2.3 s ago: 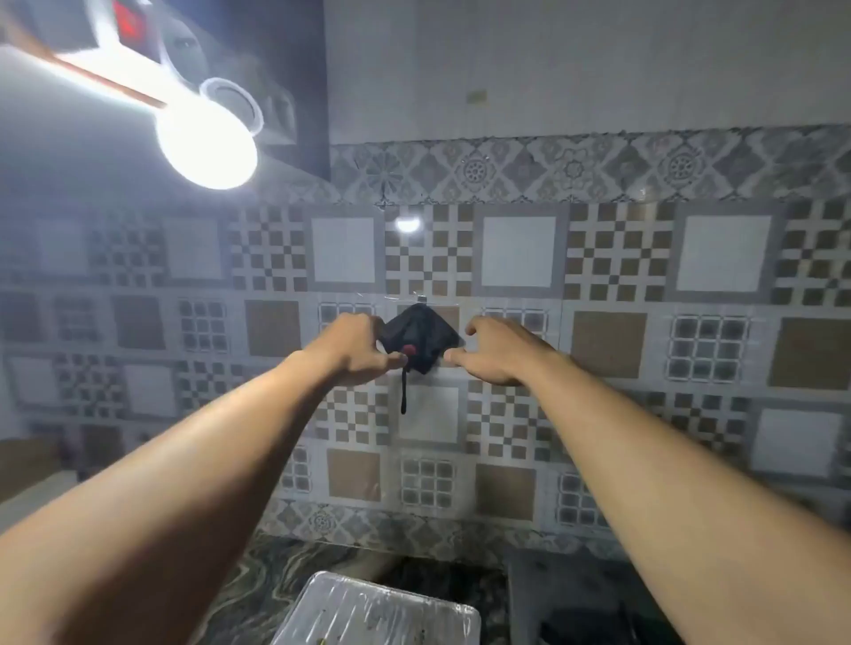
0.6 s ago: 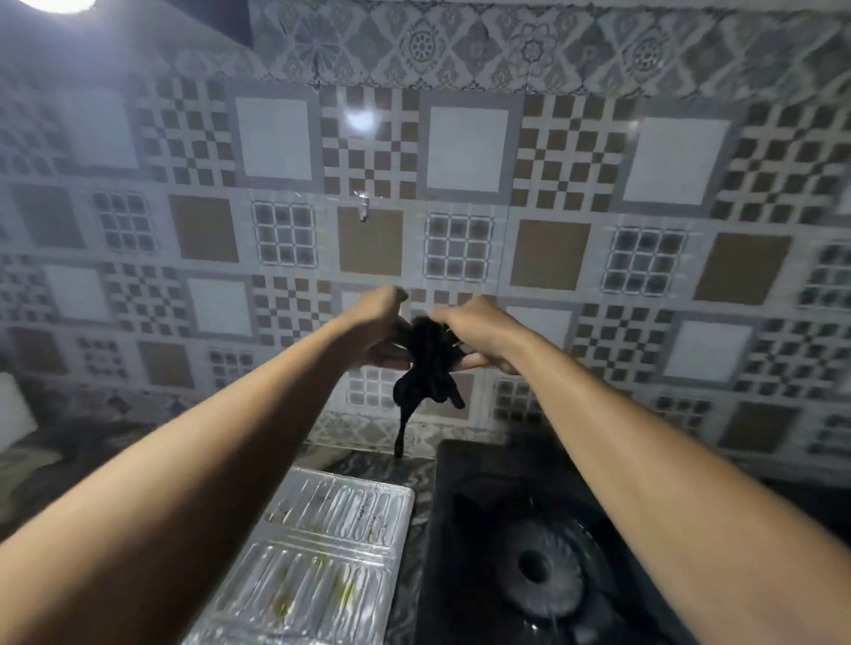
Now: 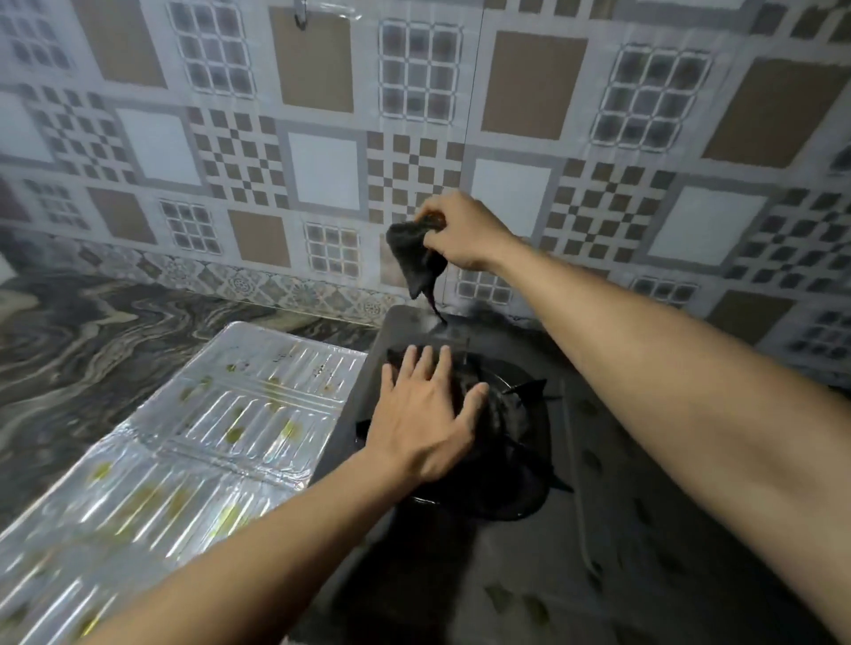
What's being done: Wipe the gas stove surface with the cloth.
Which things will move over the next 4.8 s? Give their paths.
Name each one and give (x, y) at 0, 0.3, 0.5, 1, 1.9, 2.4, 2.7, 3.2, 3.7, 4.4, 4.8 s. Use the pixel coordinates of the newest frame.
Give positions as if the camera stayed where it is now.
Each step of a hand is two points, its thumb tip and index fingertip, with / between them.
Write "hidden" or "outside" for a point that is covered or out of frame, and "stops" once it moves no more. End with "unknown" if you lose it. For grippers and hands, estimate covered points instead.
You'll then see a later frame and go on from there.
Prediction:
dark cloth with hanging loop: (416, 255) (403, 312) (396, 307) (432, 319) (557, 341) (670, 362) (689, 396) (590, 391) (616, 440) (709, 510) (579, 535)
left hand: (480, 383)/(444, 347) (489, 399)/(435, 347) (486, 398)/(432, 347) (491, 395)/(444, 342) (546, 399)/(515, 346) (554, 411)/(528, 352) (554, 411)/(529, 357) (545, 415)/(528, 366) (555, 421)/(529, 370) (556, 451)/(539, 391) (543, 455)/(540, 403)
right hand: (430, 236)/(415, 232) (424, 317)/(414, 319) (387, 313)/(392, 295) (452, 327)/(427, 309) (556, 353)/(545, 327) (664, 380)/(669, 357) (683, 410)/(691, 382) (588, 403)/(576, 373) (605, 457)/(606, 419) (706, 519)/(711, 483) (568, 546)/(560, 500)

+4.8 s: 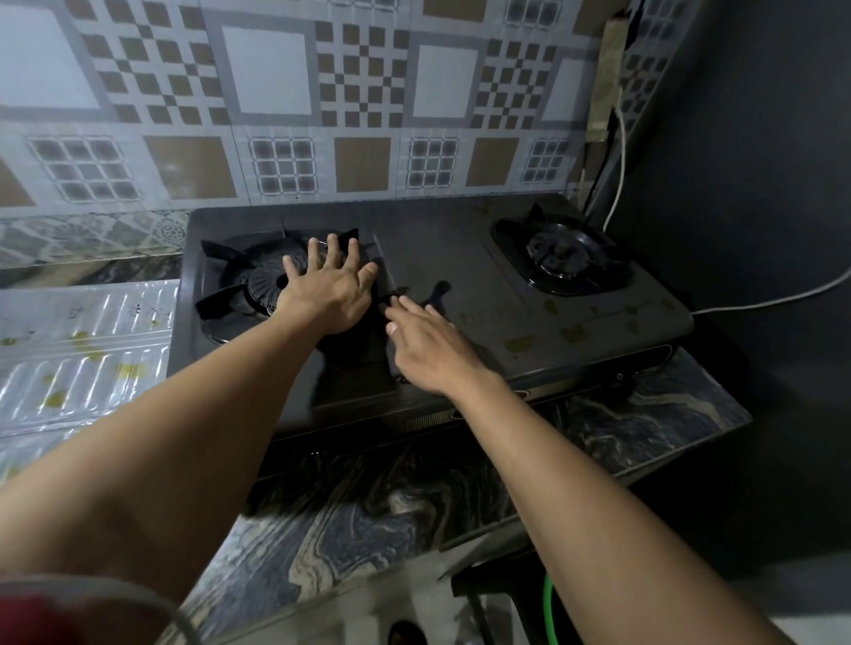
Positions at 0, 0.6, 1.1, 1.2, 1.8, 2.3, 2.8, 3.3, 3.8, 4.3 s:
dark cloth with hanging loop: (402, 311) (462, 308) (510, 297) (526, 300) (616, 309) (641, 306) (641, 277) (579, 207) (516, 200) (450, 205)
left hand: (367, 277)/(357, 245) (372, 270)/(353, 238) (468, 292)/(448, 259) (493, 305)/(469, 273) (525, 322)/(497, 278) (523, 318)/(501, 282) (511, 291)/(477, 253) (494, 274)/(463, 247) (499, 255)/(454, 230) (482, 269)/(453, 227)
right hand: (396, 321)/(387, 301) (461, 316)/(460, 288) (510, 309)/(509, 284) (528, 310)/(526, 285) (623, 309)/(620, 292) (645, 304)/(643, 286) (642, 266)/(630, 248) (580, 209)/(567, 197) (527, 201)/(502, 192) (465, 211)/(434, 202)

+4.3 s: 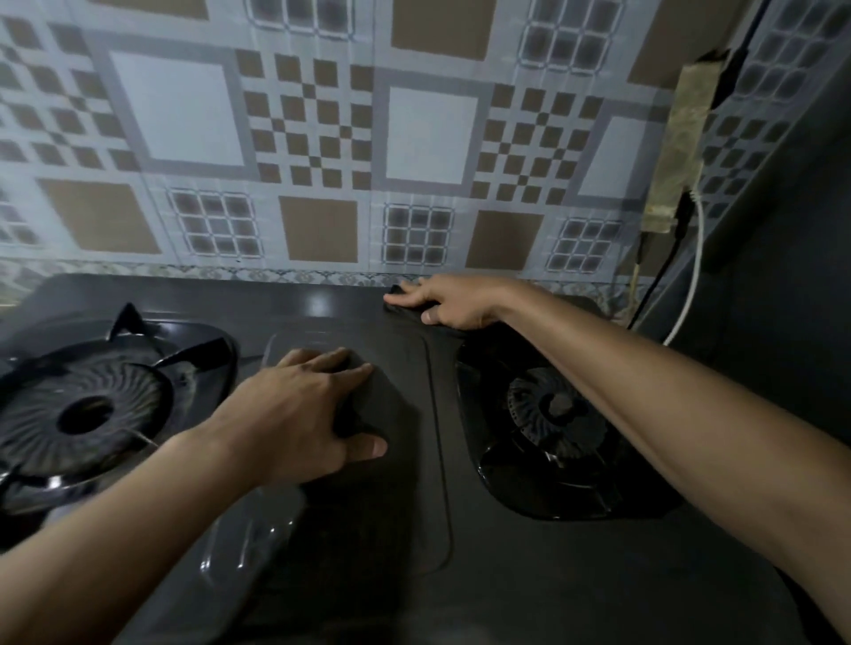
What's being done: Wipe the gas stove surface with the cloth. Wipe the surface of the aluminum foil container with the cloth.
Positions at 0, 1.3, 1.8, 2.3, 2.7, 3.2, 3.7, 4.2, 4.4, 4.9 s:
dark cloth with hanging loop: (411, 303) (227, 463) outside outside outside hidden outside outside outside outside
left hand: (390, 444)/(379, 351) (33, 433)/(89, 360) outside/(66, 368) outside/(60, 368) outside unknown
right hand: (429, 315)/(390, 296) (207, 489)/(222, 435) outside outside outside unknown

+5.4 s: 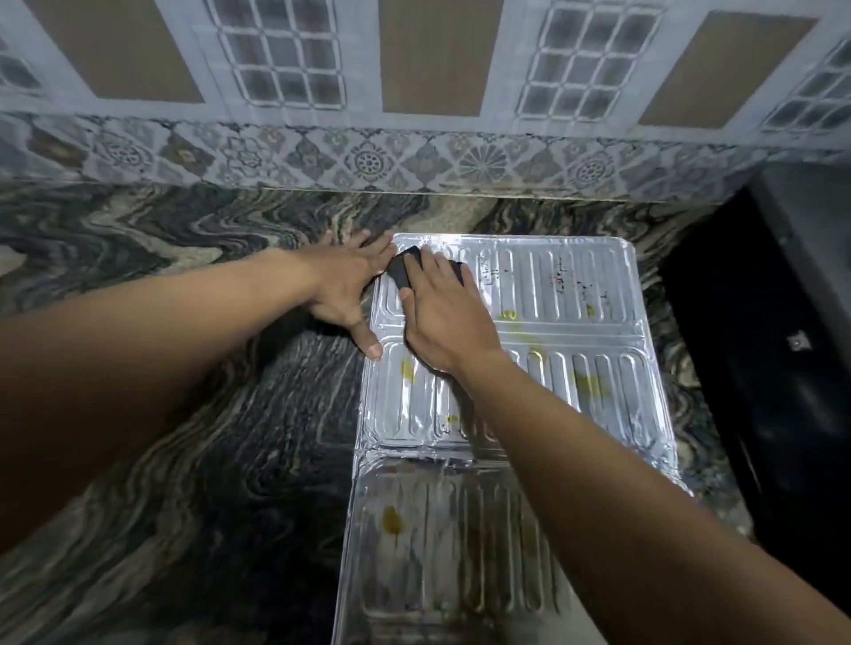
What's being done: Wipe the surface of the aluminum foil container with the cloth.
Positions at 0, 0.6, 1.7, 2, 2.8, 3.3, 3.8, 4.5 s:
dark cloth with hanging loop: (412, 269) (519, 247) (570, 315) (422, 318) (452, 387) (596, 357) (612, 434) (432, 437)
left hand: (380, 360)/(392, 240) (378, 360)/(404, 249) (373, 404)/(389, 272) (367, 402)/(386, 269) (408, 470)/(401, 326) (413, 472)/(403, 328) (412, 474)/(404, 329) (385, 460)/(398, 326)
right hand: (408, 288)/(412, 254) (517, 260)/(529, 231) (559, 334)/(578, 302) (421, 343)/(416, 304) (467, 411)/(442, 371) (590, 386)/(599, 341) (617, 475)/(619, 425) (459, 489)/(424, 413)

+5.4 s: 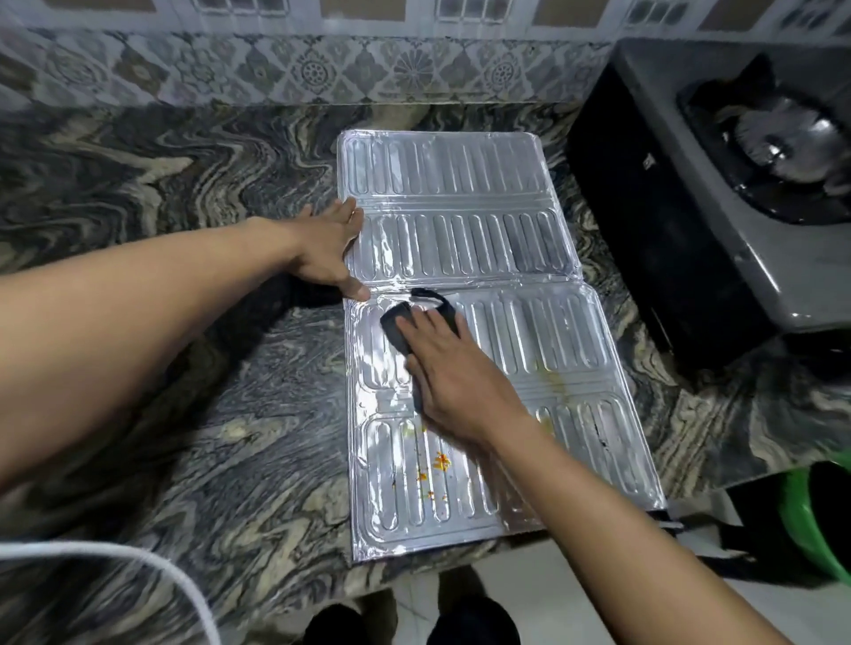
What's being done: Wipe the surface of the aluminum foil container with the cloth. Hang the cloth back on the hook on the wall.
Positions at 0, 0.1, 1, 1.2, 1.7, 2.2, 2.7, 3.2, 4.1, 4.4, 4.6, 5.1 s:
dark cloth with hanging loop: (410, 323) (448, 311) (575, 338) (571, 346) (378, 402) (382, 469) (514, 444) (599, 421) outside outside outside outside
left hand: (367, 296)/(361, 205) (366, 295)/(360, 206) (392, 371)/(409, 293) (389, 345)/(402, 282) (375, 348)/(392, 286) (387, 407)/(398, 351) (372, 423)/(370, 363) (388, 421)/(395, 336) (830, 441)/(797, 398) outside outside unknown
right hand: (411, 352)/(404, 310) (449, 341)/(445, 300) (582, 366)/(578, 322) (576, 371)/(574, 331) (389, 454)/(368, 387) (384, 512)/(367, 453) (519, 484)/(511, 427) (600, 452)/(593, 399) outside outside outside unknown

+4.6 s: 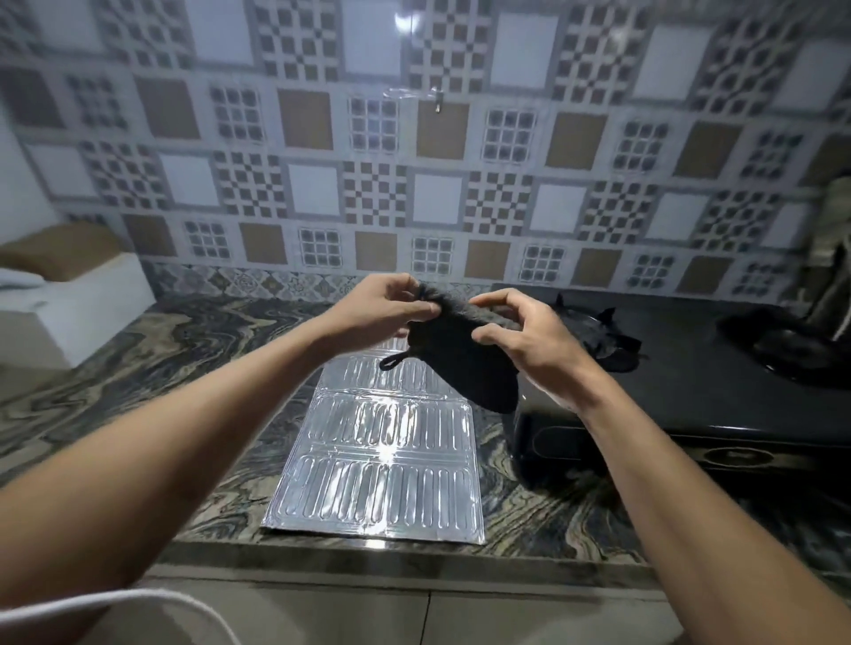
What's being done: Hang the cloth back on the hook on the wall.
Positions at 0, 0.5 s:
dark cloth with hanging loop: (463, 352) (443, 259)
left hand: (436, 309)/(435, 308) (427, 230)/(432, 210)
right hand: (470, 332)/(467, 305) (457, 250)/(464, 219)

